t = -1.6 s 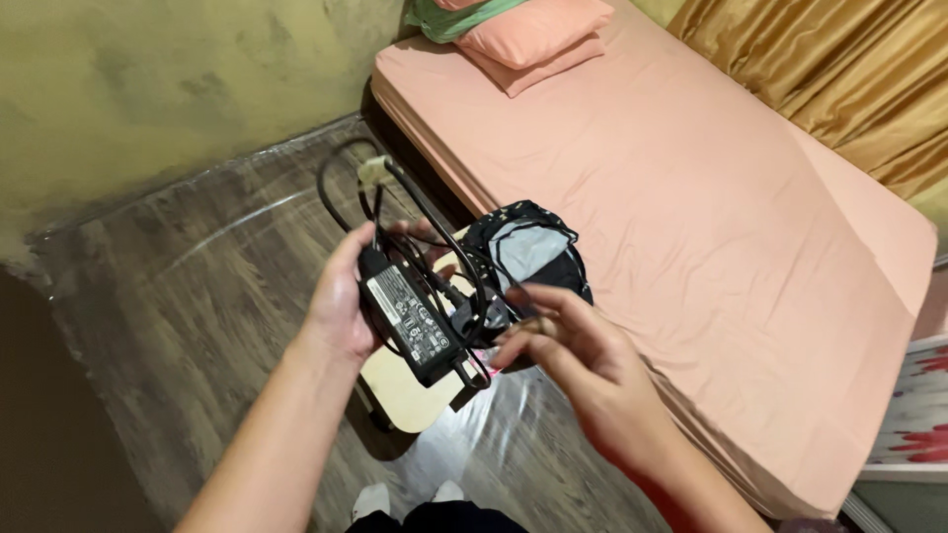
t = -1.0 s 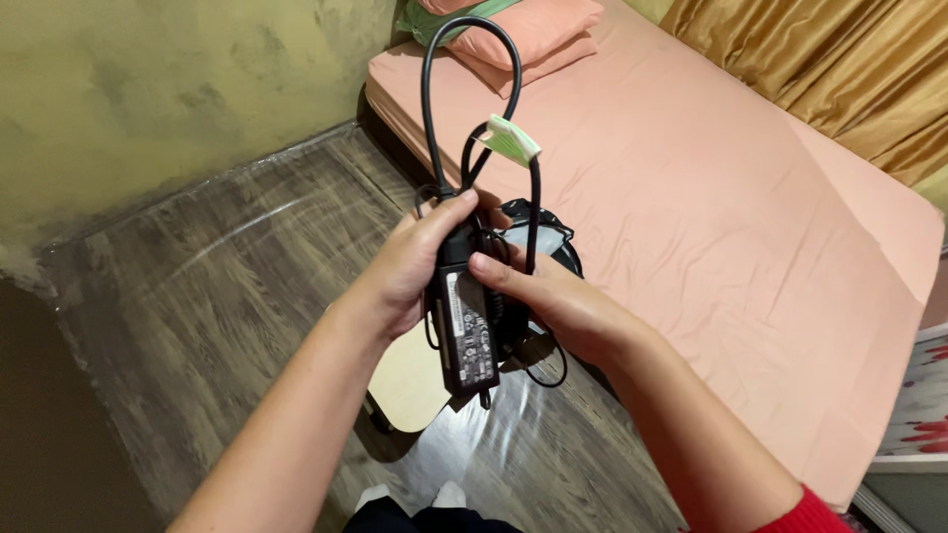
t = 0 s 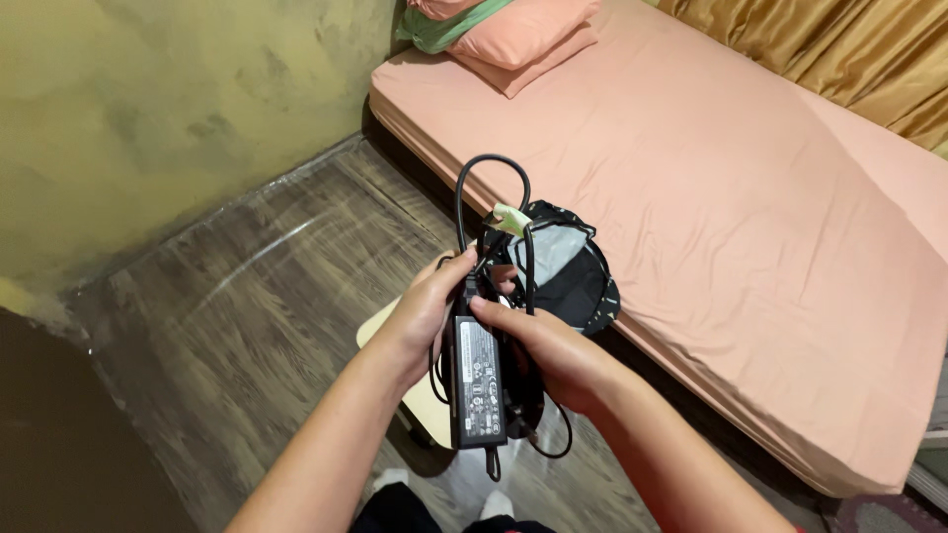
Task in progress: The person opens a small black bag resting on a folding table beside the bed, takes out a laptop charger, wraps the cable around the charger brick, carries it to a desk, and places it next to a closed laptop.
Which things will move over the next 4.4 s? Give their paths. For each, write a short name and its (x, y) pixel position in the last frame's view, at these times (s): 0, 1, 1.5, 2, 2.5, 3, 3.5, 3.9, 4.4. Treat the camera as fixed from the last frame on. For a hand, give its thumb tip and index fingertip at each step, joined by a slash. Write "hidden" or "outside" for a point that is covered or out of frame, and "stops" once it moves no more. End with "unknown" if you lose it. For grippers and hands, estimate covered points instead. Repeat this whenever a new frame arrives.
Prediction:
black laptop charger with cable: (477, 378) (389, 416) (441, 479) outside outside (556, 530) (516, 497) (566, 519) outside
left hand: (469, 245)/(499, 261) (400, 250)/(436, 266) (483, 300)/(515, 322) (622, 416)/(643, 443) (686, 471)/(684, 493) (553, 314)/(582, 348) (535, 316)/(552, 388) (583, 334)/(618, 404) (775, 517)/(736, 497)
right hand: (481, 307)/(468, 331) (387, 326)/(387, 339) (462, 380)/(441, 408) (604, 457)/(571, 472) (674, 481)/(634, 481) (574, 420)/(563, 421) (541, 388)/(531, 390) (598, 421)/(607, 426) (671, 510)/(656, 492)

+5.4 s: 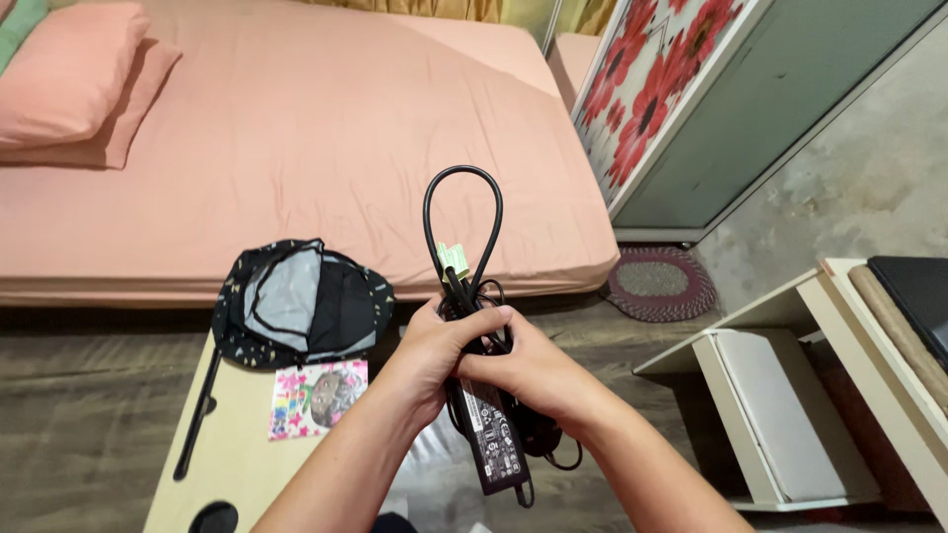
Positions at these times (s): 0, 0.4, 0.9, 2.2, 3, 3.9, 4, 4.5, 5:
black laptop charger with cable: (489, 423) (456, 370) (475, 348) (552, 263) (536, 178) (595, 142) (602, 141) (616, 136) (611, 113)
left hand: (501, 312)/(490, 308) (472, 260)/(469, 257) (491, 243)/(491, 242) (540, 158)/(548, 183) (529, 113)/(530, 129) (602, 89)/(601, 106) (606, 89)/(607, 105) (628, 96)/(626, 103) (628, 79)/(626, 91)
right hand: (455, 365)/(457, 326) (430, 305)/(436, 285) (456, 286)/(461, 273) (549, 201)/(530, 213) (510, 177)/(537, 150) (582, 163)/(613, 121) (591, 161)/(622, 129) (603, 157)/(629, 134) (594, 129)/(625, 108)

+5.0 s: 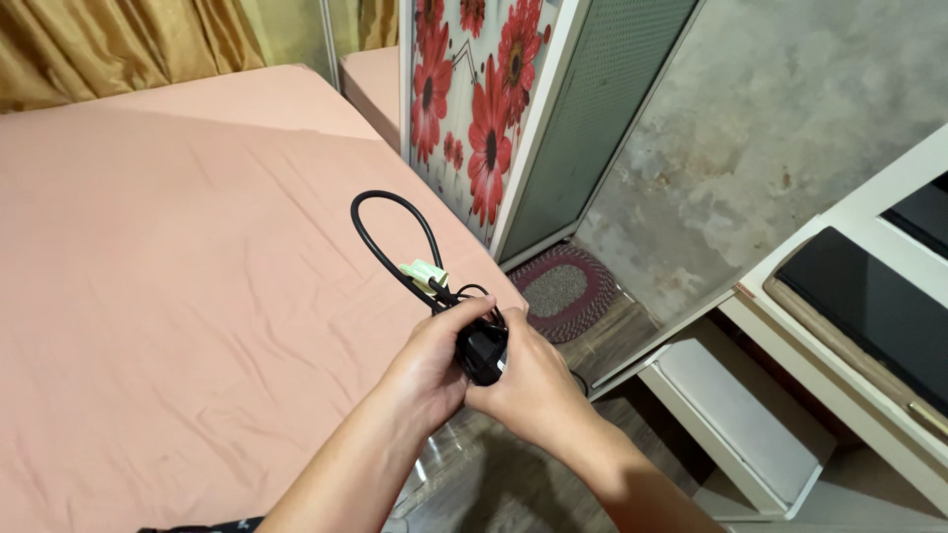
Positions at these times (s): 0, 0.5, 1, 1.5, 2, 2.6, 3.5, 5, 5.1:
black laptop charger with cable: (483, 351) (468, 347) (521, 357) (587, 380) (588, 350) (578, 331) (652, 415) (654, 400) (653, 392)
left hand: (486, 297)/(489, 309) (480, 295)/(480, 309) (539, 304)/(537, 315) (609, 327)/(602, 336) (614, 299)/(613, 309) (615, 289)/(612, 302) (687, 335)/(686, 366) (718, 259)/(717, 293) (723, 252)/(717, 289)
right hand: (470, 388)/(496, 325) (446, 379)/(482, 323) (499, 387)/(546, 326) (567, 411)/(609, 356) (568, 379)/(610, 333) (549, 352)/(601, 326) (598, 421)/(696, 373) (739, 404)/(698, 395) (739, 400)/(704, 391)

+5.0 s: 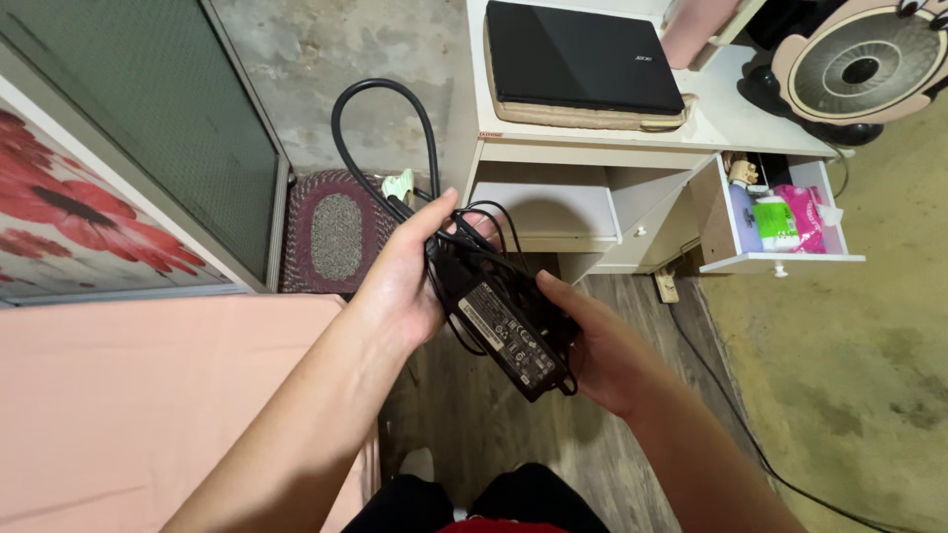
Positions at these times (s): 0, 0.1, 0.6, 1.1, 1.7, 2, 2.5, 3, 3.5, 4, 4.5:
black laptop charger with cable: (508, 335) (503, 331) (528, 343) (549, 334) (555, 295) (537, 282) (522, 252) (527, 259) (555, 268) (543, 265) (535, 258)
left hand: (448, 190)/(472, 217) (449, 184)/(470, 215) (487, 192)/(498, 228) (508, 190)/(507, 223) (495, 164)/(494, 202) (481, 156)/(486, 186) (466, 123)/(476, 154) (481, 132)/(498, 161) (504, 141)/(504, 174) (499, 142)/(524, 171) (514, 144)/(529, 166)
right hand: (551, 280)/(521, 293) (549, 277)/(521, 287) (578, 288)/(549, 299) (596, 273)/(566, 289) (585, 240)/(564, 241) (568, 230)/(543, 227) (553, 203)/(529, 199) (557, 211)/(540, 208) (616, 227)/(573, 245) (605, 226)/(560, 241) (592, 216)/(552, 232)

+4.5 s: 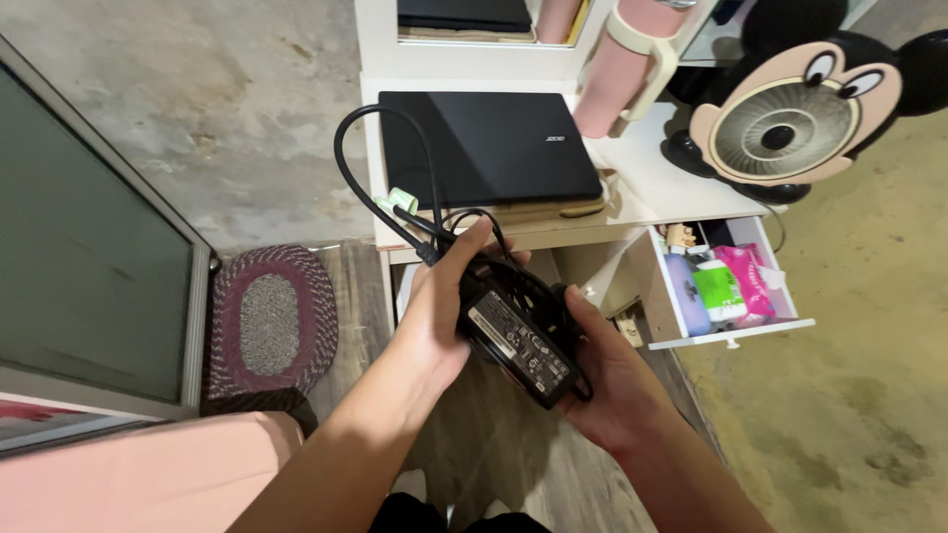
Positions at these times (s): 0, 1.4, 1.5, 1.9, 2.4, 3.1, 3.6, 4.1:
black laptop charger with cable: (520, 346) (580, 238) (583, 236) (572, 221) (563, 208) (556, 198) (553, 194) (540, 191)
left hand: (480, 224)/(499, 241) (522, 157)/(540, 173) (523, 153)/(555, 171) (511, 147)/(544, 167) (505, 163)/(522, 175) (502, 155)/(522, 172) (497, 165)/(513, 175) (484, 172)/(501, 176)
right hand: (578, 289)/(532, 303) (621, 199)/(594, 208) (623, 197)/(593, 207) (610, 175)/(579, 188) (596, 158)/(577, 164) (586, 149)/(570, 155) (587, 141)/(567, 156) (588, 156)/(569, 156)

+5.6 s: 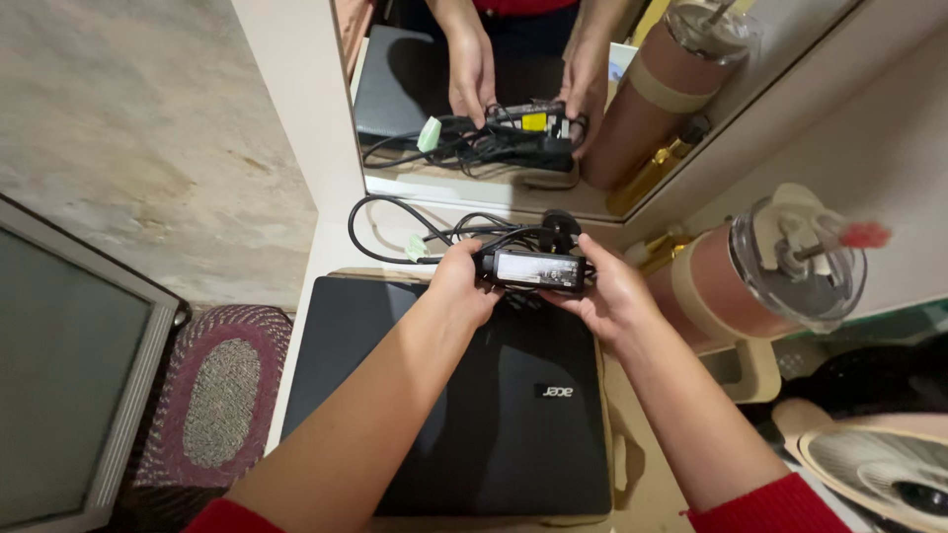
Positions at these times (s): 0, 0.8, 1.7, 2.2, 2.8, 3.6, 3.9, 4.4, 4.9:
black laptop charger with cable: (535, 271) (530, 282) (528, 256) (532, 254) (528, 254) (531, 220) (507, 186) stops
left hand: (476, 241)/(488, 246) (477, 248)/(489, 246) (470, 227)/(483, 232) (477, 220)/(488, 227) (473, 221)/(481, 225) (490, 195)/(485, 190) (503, 214)/(490, 207) (462, 241)/(442, 223) (458, 264)/(438, 236)
right hand: (583, 235)/(560, 241) (565, 255)/(553, 257) (559, 237)/(551, 233) (560, 237)/(556, 223) (554, 237)/(557, 234) (544, 223)/(562, 199) (515, 236)/(524, 202) (478, 249)/(491, 210) (477, 275)/(502, 234)

